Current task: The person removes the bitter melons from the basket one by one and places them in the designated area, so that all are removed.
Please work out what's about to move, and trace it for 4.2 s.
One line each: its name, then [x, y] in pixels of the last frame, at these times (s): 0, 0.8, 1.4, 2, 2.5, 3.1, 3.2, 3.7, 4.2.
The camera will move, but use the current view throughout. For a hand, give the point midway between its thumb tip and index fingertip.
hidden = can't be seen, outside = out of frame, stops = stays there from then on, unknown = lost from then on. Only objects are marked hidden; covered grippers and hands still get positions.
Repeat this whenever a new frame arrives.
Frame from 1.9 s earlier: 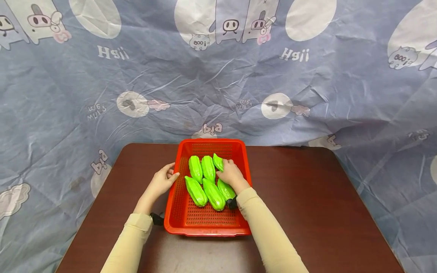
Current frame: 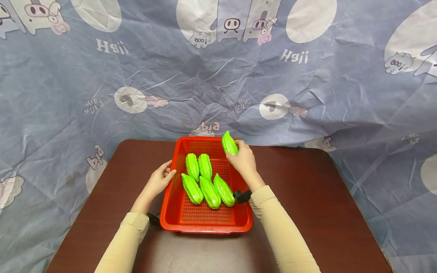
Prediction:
green bitter melon: [231, 146] [264, 158] [262, 170] [261, 171] [258, 172] stops
right hand: [237, 148] [270, 158] [269, 170] [268, 172] [266, 165] [252, 152] [247, 153] [229, 164] [224, 176]

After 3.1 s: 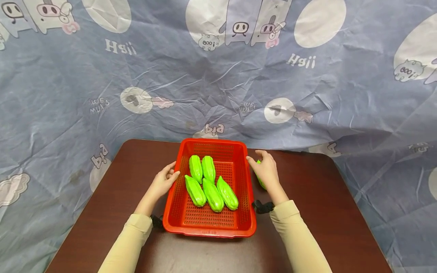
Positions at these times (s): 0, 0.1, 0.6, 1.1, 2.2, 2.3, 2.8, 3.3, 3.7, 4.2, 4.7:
green bitter melon: [227, 194] [227, 194] [227, 194] [227, 194] [227, 194] [227, 194] [227, 184] [235, 166] [253, 158] [270, 159] [278, 165]
right hand: [256, 155] [252, 156] [234, 166] [228, 179] [228, 188] [228, 188] [230, 178] [240, 160] [260, 152] [277, 154] [284, 160]

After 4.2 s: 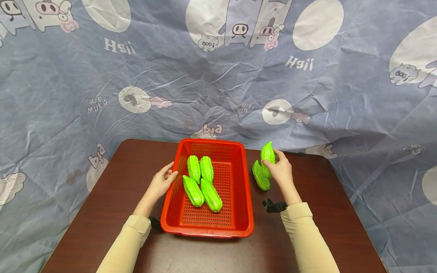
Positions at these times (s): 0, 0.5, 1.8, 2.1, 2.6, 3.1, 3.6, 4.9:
green bitter melon: [268, 159] [276, 166] [275, 181] stops
right hand: [275, 154] [282, 161] [281, 177] [279, 177] [278, 177] [277, 163] [254, 157] [215, 184]

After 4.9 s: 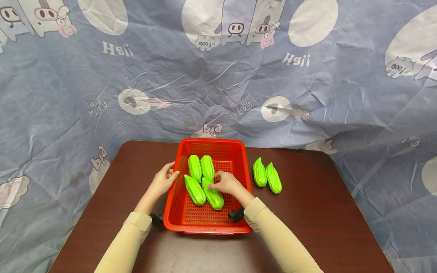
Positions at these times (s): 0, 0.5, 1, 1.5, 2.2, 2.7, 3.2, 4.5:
green bitter melon: [213, 194] [213, 194] [214, 195] [215, 189] [231, 164] [259, 154] [280, 161] [287, 180]
right hand: [216, 182] [216, 191] [216, 195] [218, 187] [236, 162] [266, 152] [288, 160] [295, 178]

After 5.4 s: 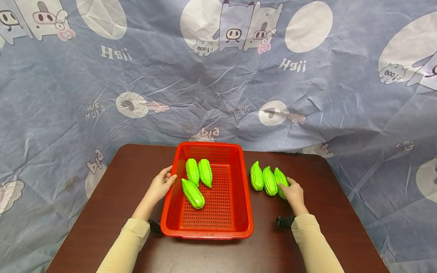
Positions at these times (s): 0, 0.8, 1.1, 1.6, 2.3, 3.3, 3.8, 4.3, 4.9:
right hand: [290, 181] [292, 174] [286, 166] [266, 156] [235, 156] [215, 166] [212, 172] stops

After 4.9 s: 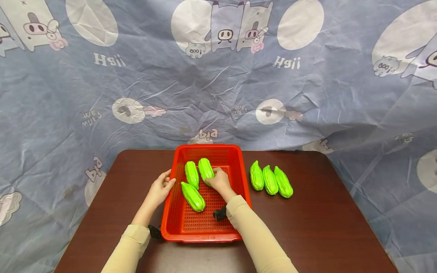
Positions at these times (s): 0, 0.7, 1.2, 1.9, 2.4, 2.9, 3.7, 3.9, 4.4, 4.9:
green bitter melon: [206, 171] [213, 157] [238, 156] [261, 171] [263, 186] [262, 201] [260, 206] stops
right hand: [213, 175] [221, 162] [246, 161] [271, 175] [272, 192] [270, 206] [269, 212] [268, 211] [269, 210] [271, 203]

